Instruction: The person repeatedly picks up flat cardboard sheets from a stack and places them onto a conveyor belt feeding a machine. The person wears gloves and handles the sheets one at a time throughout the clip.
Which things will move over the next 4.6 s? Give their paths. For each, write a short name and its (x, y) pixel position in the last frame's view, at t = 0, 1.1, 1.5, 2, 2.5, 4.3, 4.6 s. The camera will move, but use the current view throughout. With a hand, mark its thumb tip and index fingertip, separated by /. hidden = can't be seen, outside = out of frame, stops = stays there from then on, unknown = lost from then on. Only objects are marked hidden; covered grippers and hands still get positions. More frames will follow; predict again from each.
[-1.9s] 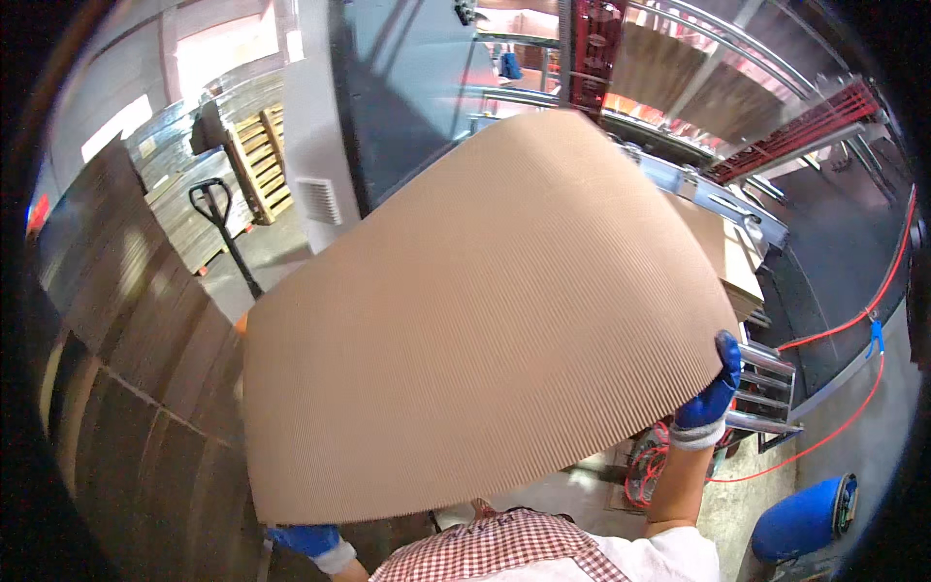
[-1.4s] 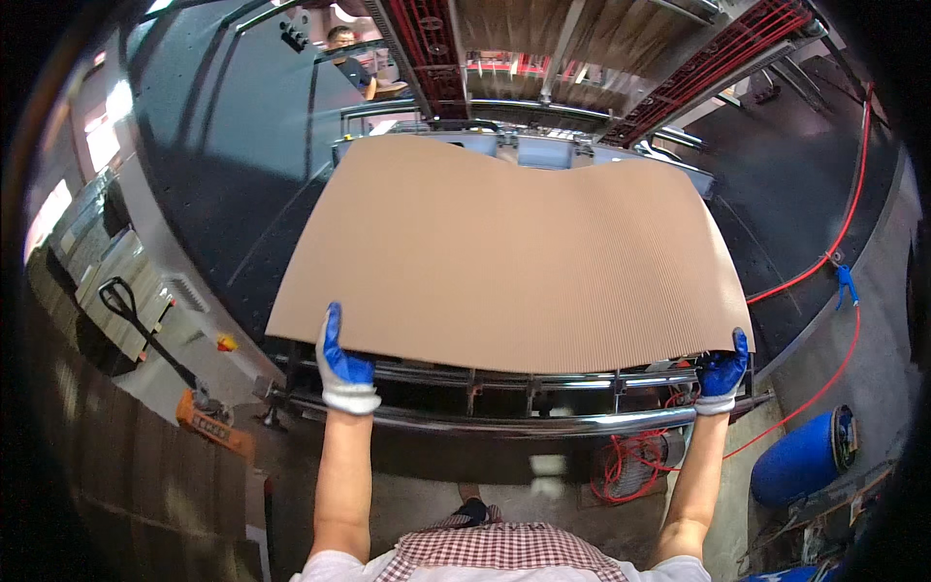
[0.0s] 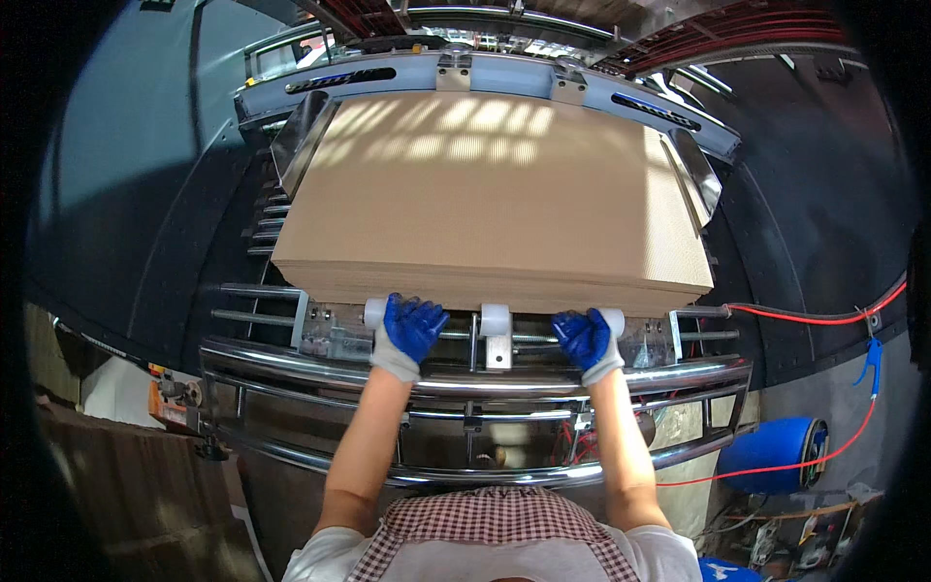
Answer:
bundle of corrugated cardboard sheets: (492, 196) (471, 196) (472, 197) (478, 189) (467, 193) (483, 186) (483, 186)
left hand: (389, 293)/(418, 294) (388, 292)/(405, 290) (398, 291)/(412, 300) (401, 281)/(427, 289) (405, 290)/(426, 283) (328, 527)/(347, 520) (300, 554)/(315, 545)
right hand: (589, 308)/(577, 302) (615, 293)/(582, 285) (603, 299)/(569, 290) (607, 292)/(569, 284) (568, 297)/(532, 309) (384, 488)/(378, 477) (350, 537)/(348, 527)

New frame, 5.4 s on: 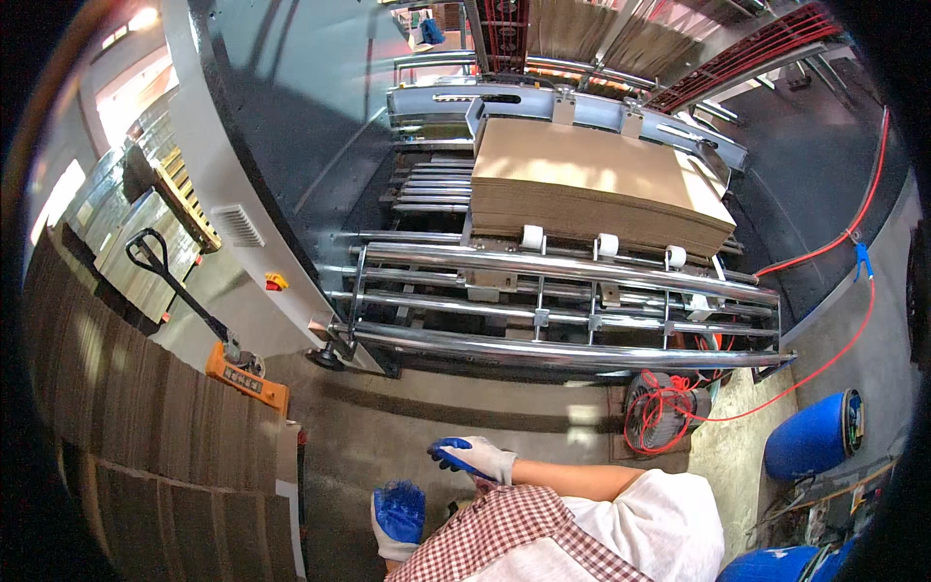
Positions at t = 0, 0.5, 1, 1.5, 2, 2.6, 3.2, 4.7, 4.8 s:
left hand: (373, 493)/(391, 487) (394, 453)/(413, 447) (402, 431)/(422, 423) (400, 438)/(413, 421) (322, 508)/(322, 492) (173, 552)/(158, 559) (119, 517)/(94, 504) unknown
right hand: (439, 449)/(432, 450) (467, 399)/(455, 405) (474, 368)/(463, 375) (450, 371)/(442, 382) (349, 425)/(349, 437) (179, 472)/(183, 480) (106, 443)/(111, 446) (74, 443)/(79, 445) unknown

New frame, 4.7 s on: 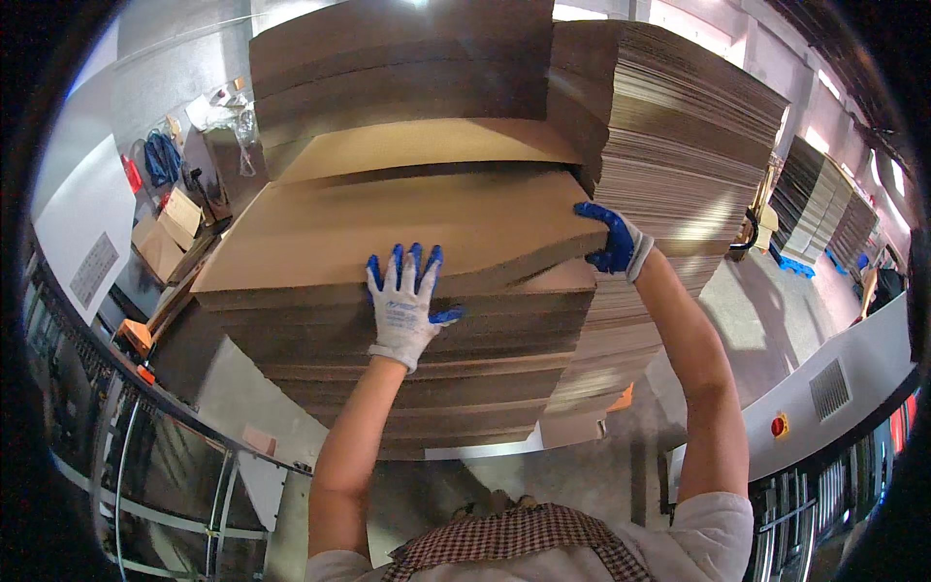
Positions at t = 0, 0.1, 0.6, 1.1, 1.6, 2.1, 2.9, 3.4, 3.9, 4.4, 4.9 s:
bundle of corrugated cardboard sheets: (407, 230) (401, 226) (391, 287) (394, 304) (447, 297) (437, 293) (536, 394) hidden outside outside outside
left hand: (461, 311)/(439, 248) (439, 313)/(409, 248) (359, 378)/(363, 361) (310, 314)/(322, 276) (343, 200)/(339, 191) (348, 210)/(345, 202) (359, 227)/(360, 218) (468, 318)/(483, 303) (716, 446)/(712, 437) (620, 557)/(627, 542) outside
right hand: (587, 213)/(572, 214) (583, 215)/(563, 210) (581, 420)/(583, 389) (593, 431)/(580, 432) (511, 200)/(541, 203) (523, 213)/(549, 215) (615, 132)/(661, 137) unknown

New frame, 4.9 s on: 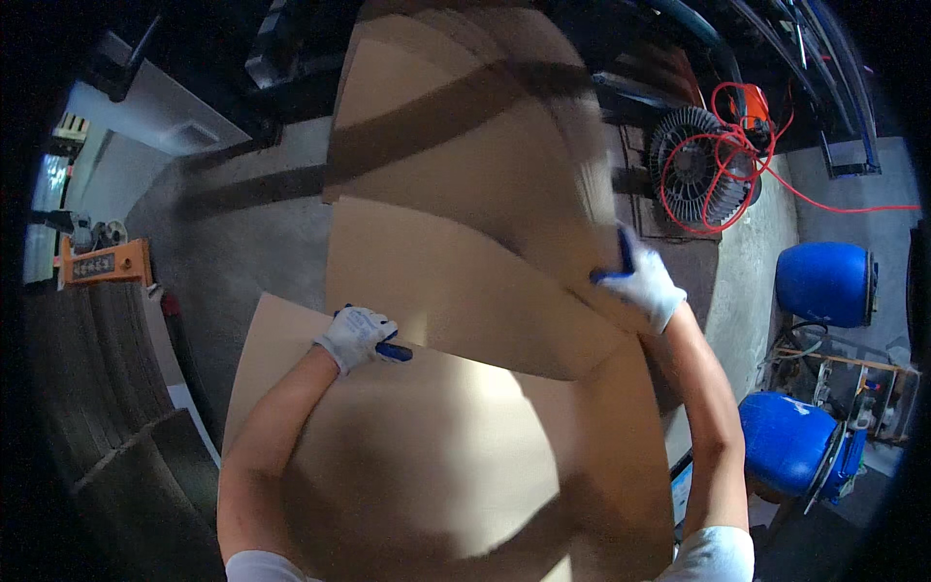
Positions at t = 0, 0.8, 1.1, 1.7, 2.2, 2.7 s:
bundle of corrugated cardboard sheets: (458, 342) (471, 415) (494, 456) (549, 467) (558, 450) (556, 446)
left hand: (391, 355)/(380, 336) (420, 395)/(455, 326) (403, 409)/(435, 373) (377, 433)/(395, 384) (398, 438)/(405, 380) (418, 439)/(429, 378)
right hand: (597, 283)/(612, 224) (602, 437)/(617, 387) (624, 444)/(629, 407) (716, 401)/(695, 399) (677, 398)/(664, 390) (684, 377)/(647, 382)

